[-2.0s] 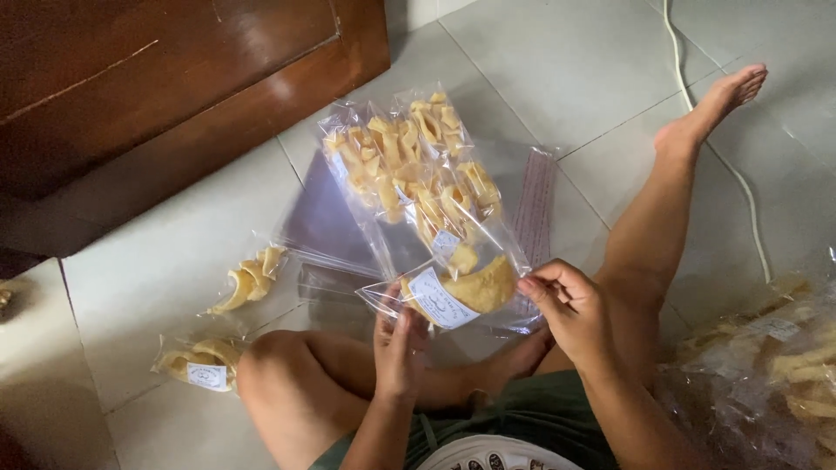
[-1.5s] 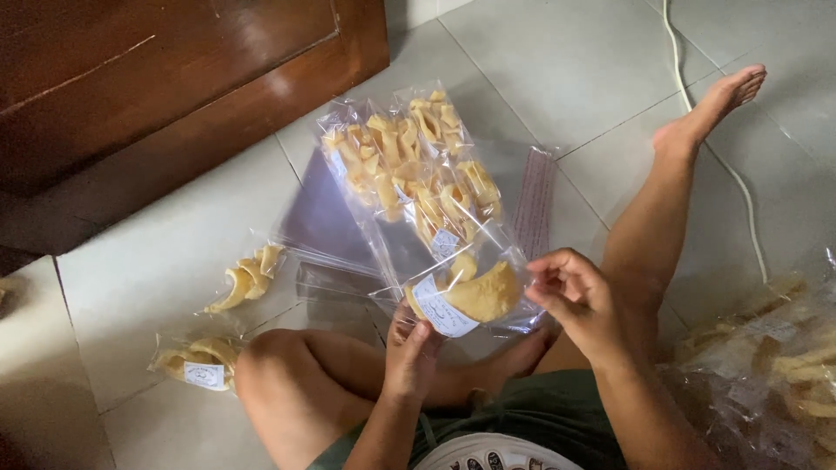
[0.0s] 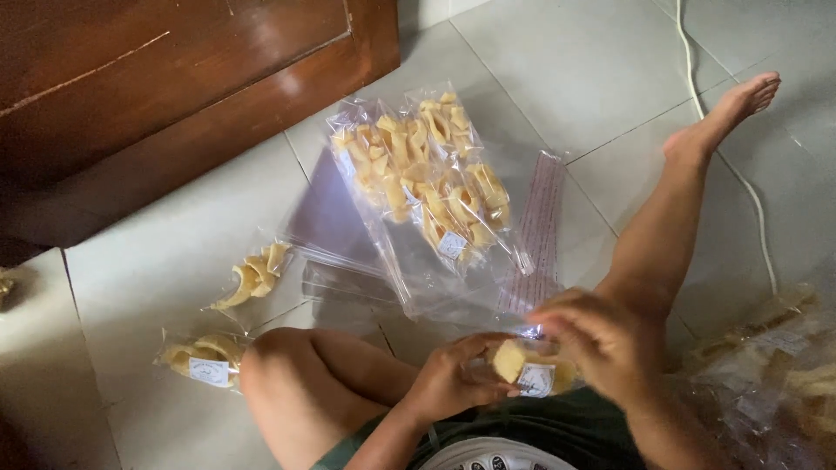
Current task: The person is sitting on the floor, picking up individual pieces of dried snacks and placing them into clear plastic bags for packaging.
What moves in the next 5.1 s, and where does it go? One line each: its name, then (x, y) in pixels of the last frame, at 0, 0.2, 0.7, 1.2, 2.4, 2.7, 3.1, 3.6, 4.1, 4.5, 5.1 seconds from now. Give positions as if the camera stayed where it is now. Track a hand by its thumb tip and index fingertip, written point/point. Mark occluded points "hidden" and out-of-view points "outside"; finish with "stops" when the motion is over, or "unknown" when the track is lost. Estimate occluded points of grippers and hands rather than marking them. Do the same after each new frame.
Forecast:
small labeled packet of yellow snacks: (533, 368) (511, 350) (520, 311) (504, 319) (397, 241) (395, 242) (390, 237) (391, 236) (385, 241) stops
left hand: (506, 398)/(507, 343) (484, 374)/(482, 328) (462, 338)/(447, 286) (407, 285)/(402, 262) (427, 289)/(408, 260) (404, 273)/(389, 249) (416, 275)/(404, 250) stops
right hand: (545, 328)/(534, 318) (591, 327)/(571, 279) (573, 332)/(568, 297) (530, 339)/(520, 312) (400, 277)/(413, 240) (403, 292)/(411, 249) (408, 278)/(408, 243) (409, 286)/(412, 256) (407, 287)/(409, 261) (470, 284)/(482, 273) (470, 253)/(470, 260)

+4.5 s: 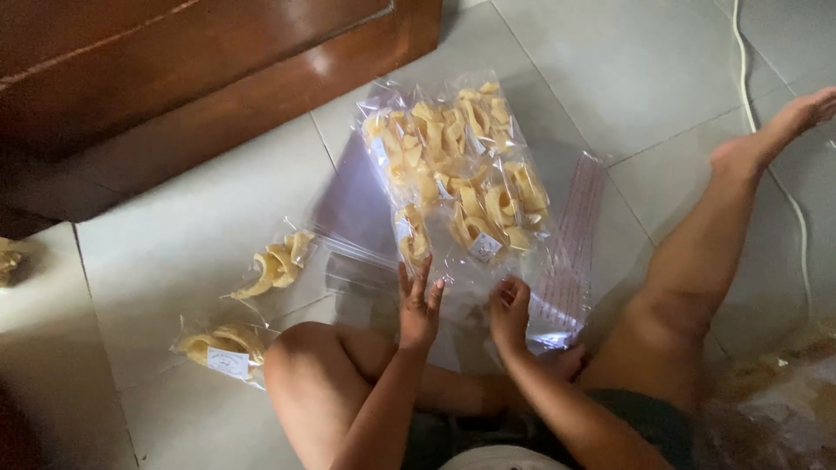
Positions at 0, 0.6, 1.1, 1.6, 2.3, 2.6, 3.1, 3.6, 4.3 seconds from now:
small labeled packet of yellow snacks: hidden (327, 123) (327, 123) (328, 120) (313, 133) (440, 252) (541, 372) (567, 379) (554, 355)
left hand: (443, 278)/(431, 250) (442, 279)/(431, 253) (414, 265)/(401, 243) (347, 141)/(343, 121) (310, 141)/(298, 130) (370, 236)/(372, 235) (482, 322)/(481, 313) (459, 328)/(495, 310) (525, 411)/(530, 352)
right hand: (493, 289)/(507, 277) (496, 257)/(495, 263) (505, 288)/(520, 281) (523, 318)/(526, 311) (499, 335)/(498, 327) (513, 324)/(511, 309) (515, 384)/(523, 313) (538, 367)/(557, 320) (624, 329)/(651, 295)

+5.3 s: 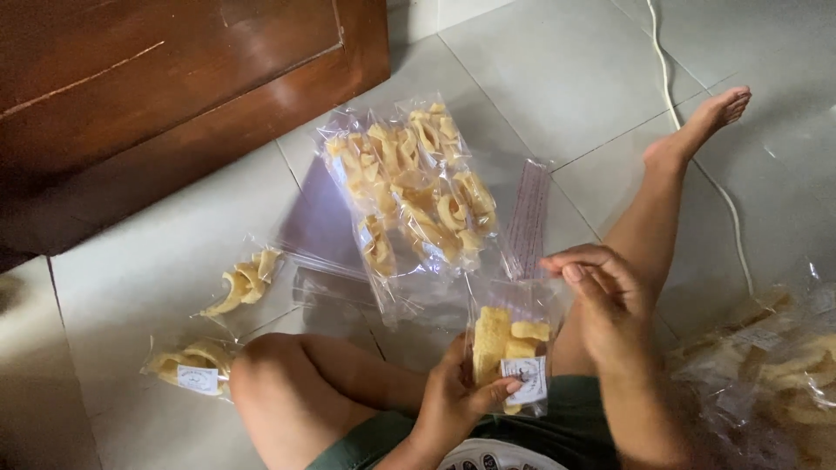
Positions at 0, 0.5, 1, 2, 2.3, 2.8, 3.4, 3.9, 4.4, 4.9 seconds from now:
small labeled packet of yellow snacks: (509, 355) (522, 361) (529, 367) (521, 358) (502, 346) (522, 284) (483, 307) (463, 277) (429, 251) (402, 235)
left hand: (514, 387)/(496, 334) (527, 401)/(499, 340) (531, 402)/(506, 343) (521, 390)/(493, 333) (504, 368)/(490, 328) (486, 337)/(458, 277) (405, 297)/(419, 275) (404, 290)/(415, 257) (412, 291)/(423, 259) (414, 284)/(421, 262)
right hand: (565, 278)/(555, 266) (535, 318)/(535, 305) (575, 301)/(575, 299) (510, 290)/(515, 284) (580, 260)/(578, 249) (535, 326)/(541, 289) (506, 324)/(500, 299) (483, 307)/(482, 272) (440, 284)/(445, 261) (413, 278)/(410, 245)

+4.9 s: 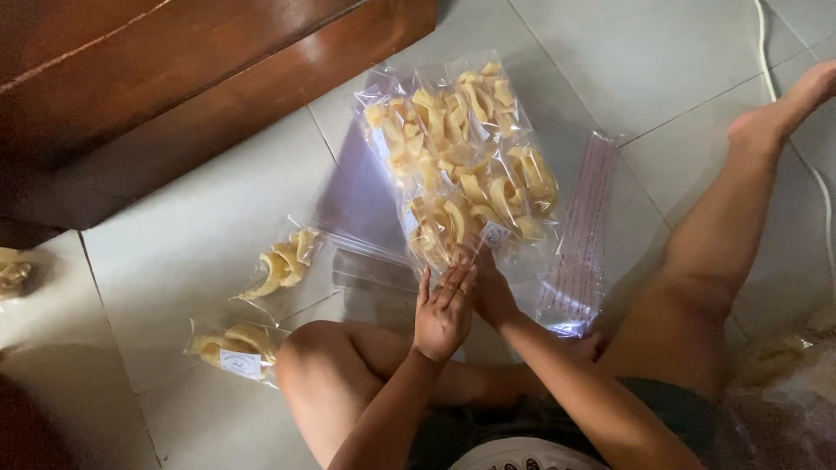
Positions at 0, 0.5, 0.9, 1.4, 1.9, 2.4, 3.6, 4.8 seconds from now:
small packet of curved yellow snacks: (282, 264) (282, 264) (282, 264) (282, 264) (282, 264) (282, 264) (282, 264) (410, 270)
large clear bag of snack packets: (462, 171) (459, 171) (459, 170) (463, 170) (463, 168) (464, 168) (464, 162) (465, 188)
left hand: (468, 291)/(477, 268) (431, 260)/(411, 236) (439, 261)/(422, 235) (436, 262)/(420, 236) (439, 261)/(421, 235) (439, 261)/(421, 236) (441, 263)/(424, 237) (417, 297)/(372, 247)
right hand: (461, 277)/(458, 241) (455, 271)/(450, 245) (514, 289)/(522, 270) (514, 268)/(526, 254) (494, 249)/(504, 250) (497, 266)/(520, 263) (471, 235)/(480, 202) (553, 300)/(539, 268)

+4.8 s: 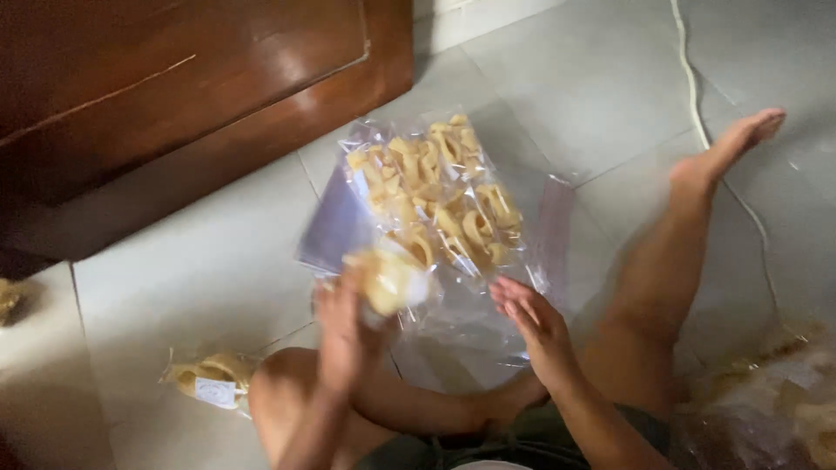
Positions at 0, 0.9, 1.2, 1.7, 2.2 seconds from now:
small packet of curved yellow snacks: (385, 279) (518, 362) (526, 358) (545, 331) (548, 337)
left hand: (393, 309)/(352, 260) (452, 339)/(455, 302) (449, 336)/(467, 311) (479, 376)/(471, 332) (457, 376)/(466, 373)
right hand: (511, 308)/(501, 282) (613, 364)/(567, 310) (621, 323)/(578, 302) (651, 290)/(616, 275) (654, 296)/(619, 284)

